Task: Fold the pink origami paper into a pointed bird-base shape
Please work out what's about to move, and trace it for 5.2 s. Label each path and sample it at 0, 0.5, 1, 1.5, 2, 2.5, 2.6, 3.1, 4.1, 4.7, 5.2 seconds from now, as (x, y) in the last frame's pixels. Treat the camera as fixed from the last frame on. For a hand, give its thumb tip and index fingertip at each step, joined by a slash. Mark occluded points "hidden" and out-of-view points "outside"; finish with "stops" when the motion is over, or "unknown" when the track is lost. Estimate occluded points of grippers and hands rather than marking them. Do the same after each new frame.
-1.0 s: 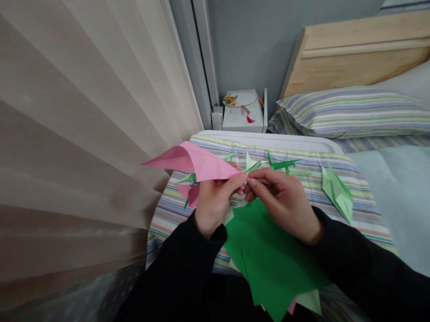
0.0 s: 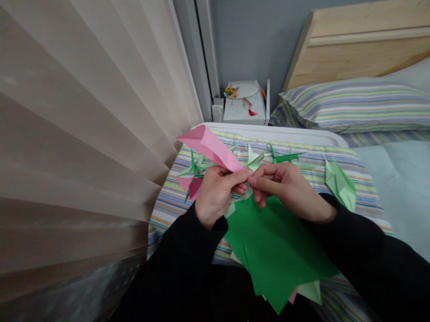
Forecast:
partly folded pink origami paper: (215, 149) (216, 150) (215, 147) (213, 148) (214, 147) (210, 148) (209, 149) (212, 148) (205, 147) (260, 149) hidden
left hand: (253, 173)/(249, 177) (255, 173)/(247, 179) (257, 177)/(250, 182) (256, 174)/(249, 178) (255, 175)/(248, 180) (253, 171)/(246, 179) (253, 172)/(247, 178) (251, 166)/(245, 179) (243, 160)/(238, 177) (262, 153)/(273, 206) unknown
right hand: (242, 185)/(254, 191) (248, 177)/(255, 194) (247, 192)/(257, 197) (250, 185)/(257, 193) (242, 187)/(255, 195) (248, 184)/(254, 193) (246, 184)/(253, 191) (243, 184)/(254, 191) (251, 181)/(252, 190) (296, 160)/(293, 166) unknown

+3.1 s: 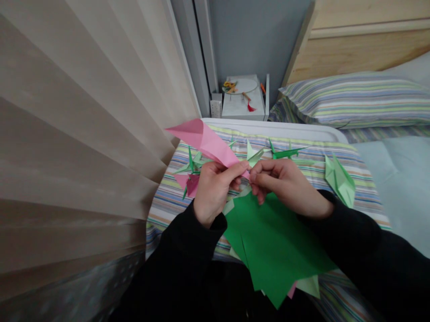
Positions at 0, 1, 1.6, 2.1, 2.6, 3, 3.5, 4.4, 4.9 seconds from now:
partly folded pink origami paper: (209, 144) (202, 143) (259, 143) hidden hidden hidden hidden hidden hidden
left hand: (250, 162)/(244, 176) (241, 156)/(237, 174) (262, 147)/(273, 202) unknown
right hand: (242, 181)/(252, 187) (250, 177)/(251, 187) (297, 155)/(294, 160) unknown

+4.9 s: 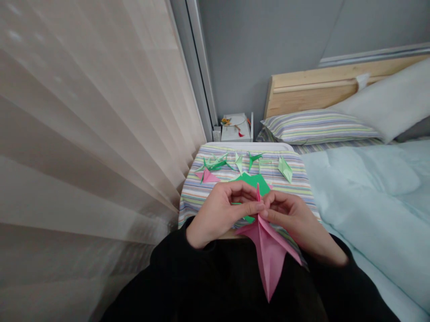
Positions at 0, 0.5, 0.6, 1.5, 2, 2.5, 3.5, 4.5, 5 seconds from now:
partly folded pink origami paper: (268, 246) (270, 251) (272, 250) (255, 261) (257, 254) (272, 236) (279, 211) (282, 210) (283, 210)
left hand: (275, 211)/(260, 203) (277, 217)/(264, 208) (276, 217)/(261, 209) (279, 218)/(269, 226) (274, 214)/(268, 225) (268, 204)/(259, 198) (248, 201)/(246, 200) (246, 201)/(247, 200) (244, 199)/(245, 199)
right hand: (257, 213)/(264, 215) (258, 217)/(267, 213) (259, 217)/(269, 211) (265, 205)/(267, 211) (261, 197)/(269, 209) (257, 204)/(265, 200) (257, 203)/(257, 212) stops

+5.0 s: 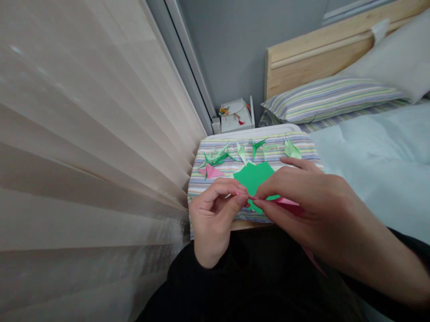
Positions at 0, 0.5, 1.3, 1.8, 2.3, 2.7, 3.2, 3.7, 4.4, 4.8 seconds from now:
partly folded pink origami paper: (290, 206) (289, 247) (264, 230) (273, 232) (279, 247) (264, 257) (265, 254) (267, 243) (264, 235) (283, 234)
left hand: (245, 196)/(244, 197) (255, 192)/(246, 189) (248, 187)/(243, 187) (253, 192)/(256, 184) (275, 203)/(262, 210) (281, 222)/(260, 227) (280, 218)/(266, 223) (270, 199)/(262, 203) stops
right hand: (261, 197)/(263, 210) (261, 195)/(260, 207) (255, 195)/(260, 200) (256, 201)/(262, 208) (258, 205)/(268, 213) (259, 210)/(266, 211) (263, 200)/(270, 209) (262, 205)/(267, 212) (254, 202)/(271, 211) (255, 197)/(267, 203)

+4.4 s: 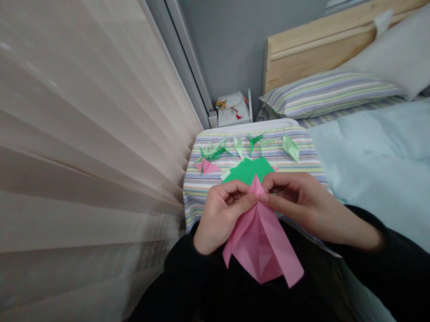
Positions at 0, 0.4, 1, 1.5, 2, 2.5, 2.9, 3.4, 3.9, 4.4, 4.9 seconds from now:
partly folded pink origami paper: (261, 234) (281, 233) (280, 204) (287, 201) stops
left hand: (266, 196)/(256, 203) (265, 198)/(256, 200) (261, 195)/(250, 185) (255, 192)/(253, 199) (254, 191)/(253, 198) (246, 194)/(244, 195) (248, 197)/(244, 197) (244, 194)/(243, 195) (242, 194)/(242, 195) (240, 191)/(240, 194) (240, 188)/(239, 192)
right hand: (251, 200)/(269, 208) (252, 194)/(264, 200) (255, 202)/(254, 204) (261, 194)/(263, 209) (259, 194)/(261, 208) (258, 194)/(258, 207) (255, 198)/(255, 206) (256, 196)/(259, 210) (256, 195)/(259, 209) (261, 193)/(262, 210) (260, 193)/(261, 211)

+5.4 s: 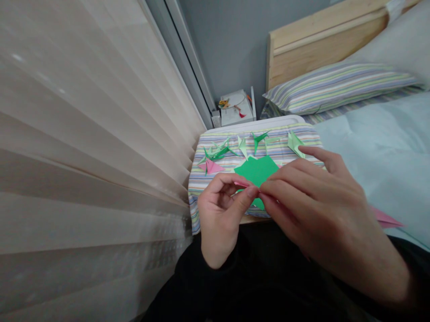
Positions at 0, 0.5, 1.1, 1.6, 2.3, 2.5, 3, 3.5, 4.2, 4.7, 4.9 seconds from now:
partly folded pink origami paper: (382, 219) (289, 207) (285, 220) (293, 232) (300, 243) (287, 211) (291, 208) (288, 208) (286, 232) (263, 223) (267, 223)
left hand: (257, 189)/(247, 186) (257, 190)/(247, 185) (264, 193)/(254, 189) (254, 194)/(254, 200) (273, 203)/(264, 202) (263, 195)/(258, 197) (250, 192)/(251, 192) (260, 193)/(249, 189) (258, 190)/(255, 196) (273, 197)/(264, 195) (273, 200)/(265, 199)
right hand: (270, 193)/(265, 206) (265, 200)/(263, 207) (265, 195)/(266, 197) (259, 205)/(272, 220) (259, 199)/(263, 206) (258, 211)/(262, 206) (267, 199)/(268, 215) (267, 194)/(271, 212) (257, 198)/(261, 212) (258, 186)/(264, 194) (261, 187)/(265, 193)

